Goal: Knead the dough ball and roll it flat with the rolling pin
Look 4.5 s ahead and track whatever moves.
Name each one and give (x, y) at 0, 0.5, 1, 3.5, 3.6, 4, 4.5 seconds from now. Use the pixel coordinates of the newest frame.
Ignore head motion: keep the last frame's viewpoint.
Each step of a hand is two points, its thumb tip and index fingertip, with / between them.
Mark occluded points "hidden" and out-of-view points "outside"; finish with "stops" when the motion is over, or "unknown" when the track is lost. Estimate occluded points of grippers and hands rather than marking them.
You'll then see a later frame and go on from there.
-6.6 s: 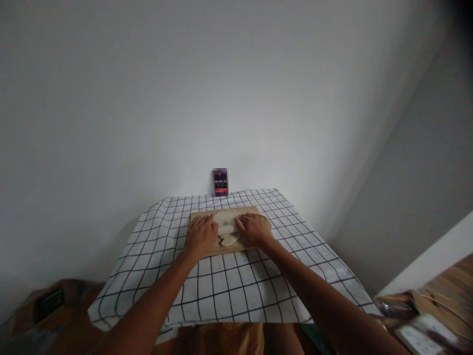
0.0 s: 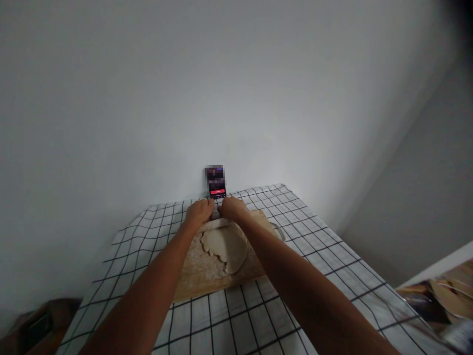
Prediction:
wooden rolling pin: (217, 223) (218, 227) (221, 240) (272, 214) (264, 216) (227, 249) (223, 253)
left hand: (210, 207)/(210, 206) (213, 213)/(213, 216) unknown
right hand: (220, 208)/(224, 206) (220, 210)/(226, 212) (223, 229)/(226, 231) (293, 227)/(281, 241) (286, 227)/(276, 240) (238, 245)/(252, 249) unknown

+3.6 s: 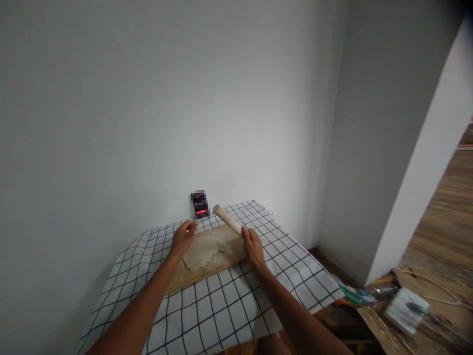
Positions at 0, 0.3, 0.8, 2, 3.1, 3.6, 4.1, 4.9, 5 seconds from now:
wooden rolling pin: (232, 223) (209, 251) (208, 258) (205, 265) (206, 261) (206, 262) (203, 271) (208, 253) (208, 253)
left hand: (198, 222)/(199, 227) (188, 226)/(191, 228) (201, 237)/(200, 233) (199, 244)/(196, 233) (202, 245)/(202, 235) (202, 244)/(200, 235) (196, 255)/(196, 246) unknown
right hand: (245, 228)/(243, 239) (216, 246)/(228, 250) unknown

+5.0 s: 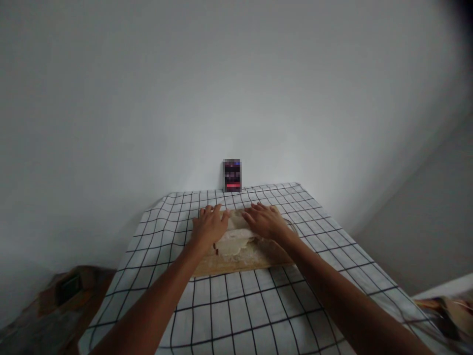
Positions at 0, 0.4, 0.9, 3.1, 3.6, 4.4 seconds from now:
wooden rolling pin: (237, 234) (239, 241) (237, 227) (235, 223) (231, 219) (235, 224)
right hand: (244, 215)/(245, 213) (251, 227)/(250, 220) (245, 220)/(246, 214) (243, 201)/(248, 206) (240, 197)/(243, 199) (244, 205)/(247, 208)

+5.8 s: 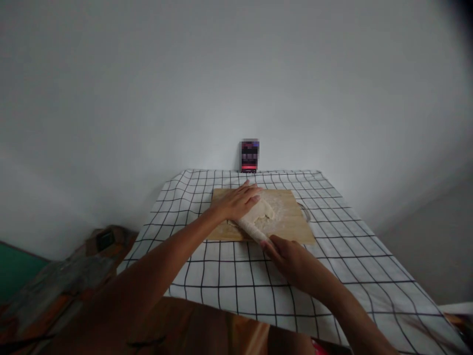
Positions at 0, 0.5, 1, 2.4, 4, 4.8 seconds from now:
wooden rolling pin: (251, 230) (245, 243) (245, 236) (244, 226) (256, 223) (258, 236)
right hand: (264, 244)/(268, 256) (257, 264)/(261, 261) (254, 257)/(260, 259) (259, 256)/(261, 257) (277, 226)/(295, 239) (274, 241)/(292, 244)

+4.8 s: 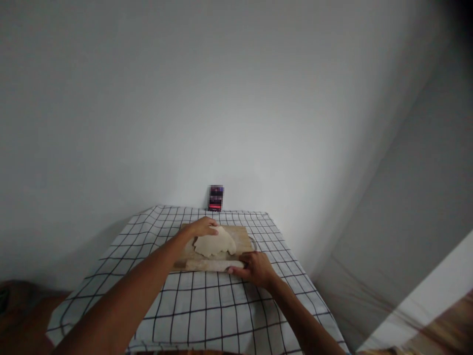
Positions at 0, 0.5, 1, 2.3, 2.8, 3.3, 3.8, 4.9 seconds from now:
wooden rolling pin: (217, 265) (219, 240) (219, 240) (219, 238) (219, 239) (219, 243) (220, 245) (215, 258)
left hand: (216, 232)/(218, 226) (216, 222)/(216, 226) (210, 221)/(207, 225) unknown
right hand: (228, 268)/(243, 272) (228, 239)/(242, 250) (227, 225)/(230, 231) (231, 224)/(232, 229) (231, 225)/(231, 231) (231, 232)/(230, 234) (234, 234)/(232, 236) (224, 263)/(236, 253)

